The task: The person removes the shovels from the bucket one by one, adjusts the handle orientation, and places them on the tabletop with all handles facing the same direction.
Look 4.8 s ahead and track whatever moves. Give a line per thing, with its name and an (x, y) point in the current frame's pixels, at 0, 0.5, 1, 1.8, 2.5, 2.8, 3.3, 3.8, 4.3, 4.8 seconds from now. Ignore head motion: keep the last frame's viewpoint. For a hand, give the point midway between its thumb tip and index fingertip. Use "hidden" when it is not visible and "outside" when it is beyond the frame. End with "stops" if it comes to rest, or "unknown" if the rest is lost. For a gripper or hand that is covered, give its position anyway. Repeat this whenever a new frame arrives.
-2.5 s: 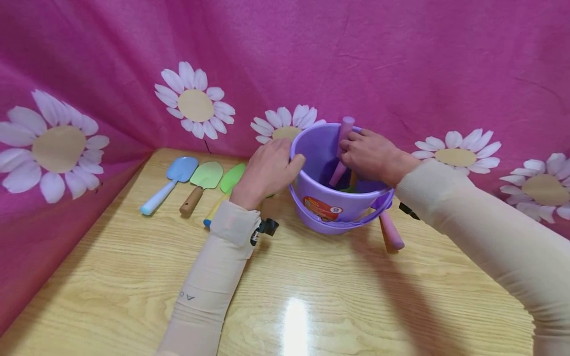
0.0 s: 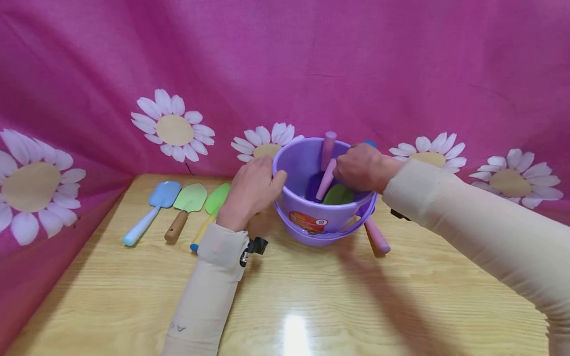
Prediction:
green shovel with yellow handle and blue tip: (346, 182) (346, 174) (359, 165) (400, 146) (432, 160) (436, 167) (430, 183) (424, 205) (415, 213) (415, 213)
right hand: (352, 178) (355, 169) (368, 163) (399, 158) (417, 169) (420, 177) (411, 193) (407, 215) (403, 219) (402, 218)

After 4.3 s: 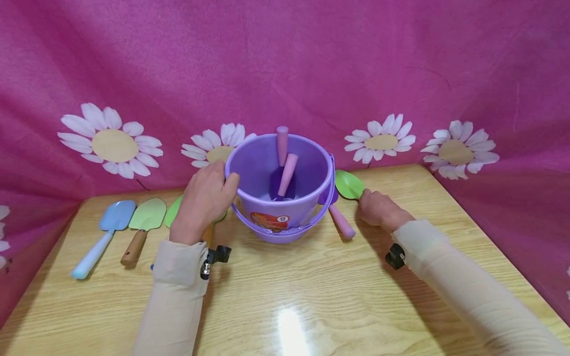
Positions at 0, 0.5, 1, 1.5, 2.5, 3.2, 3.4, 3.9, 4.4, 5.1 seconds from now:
green shovel with yellow handle and blue tip: (362, 197) (361, 197) (361, 199) (344, 213) stops
right hand: (366, 202) (365, 201) (364, 207) (367, 203) (309, 159) (290, 173) (290, 177) (287, 179) (290, 184) (289, 193)

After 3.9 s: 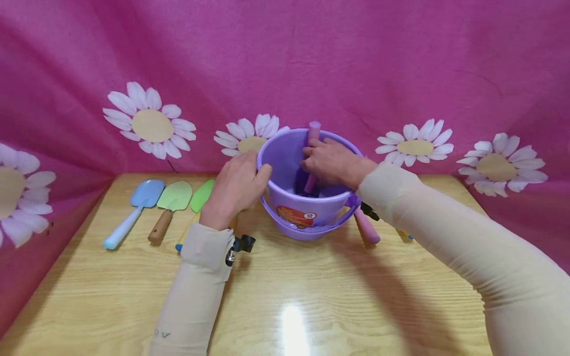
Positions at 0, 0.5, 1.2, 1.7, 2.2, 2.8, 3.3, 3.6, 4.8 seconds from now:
purple shovel with pink handle: (308, 188) (311, 190) (313, 193) (312, 189) (311, 186) (315, 170) (330, 158) (342, 142) (394, 128)
right hand: (315, 176) (317, 182) (315, 191) (315, 188) (320, 182) (329, 169) (344, 162) (357, 148) (405, 140)

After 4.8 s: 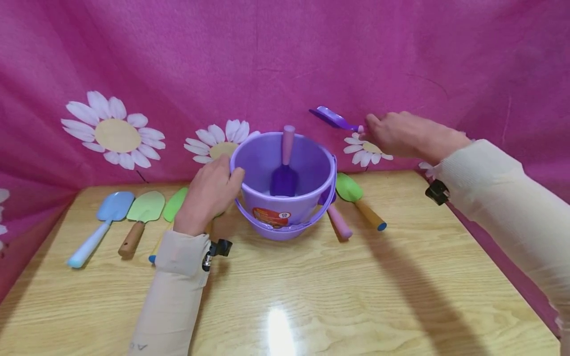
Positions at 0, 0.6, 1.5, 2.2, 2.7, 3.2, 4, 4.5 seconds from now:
purple shovel with pink handle: (357, 129) (370, 149) (382, 174) (384, 192) (382, 194) (381, 197) (380, 207) (380, 207)
right hand: (368, 140) (378, 156) (386, 182) (388, 197) (384, 201) (382, 205) (378, 179) (353, 163)

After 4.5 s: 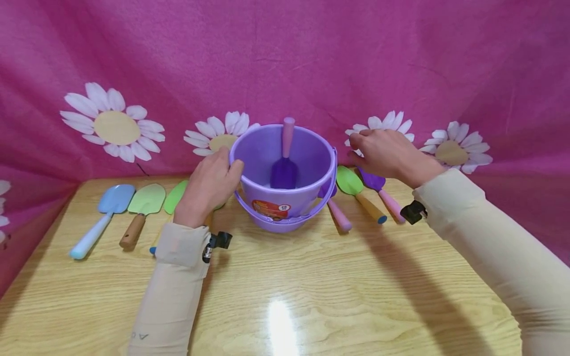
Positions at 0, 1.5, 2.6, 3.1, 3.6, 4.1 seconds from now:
purple shovel with pink handle: (286, 157) (286, 157) (294, 160) (298, 163) (301, 162) (310, 141)
right hand: (354, 157) (279, 143) (290, 155) (294, 159) (301, 157) (320, 138)

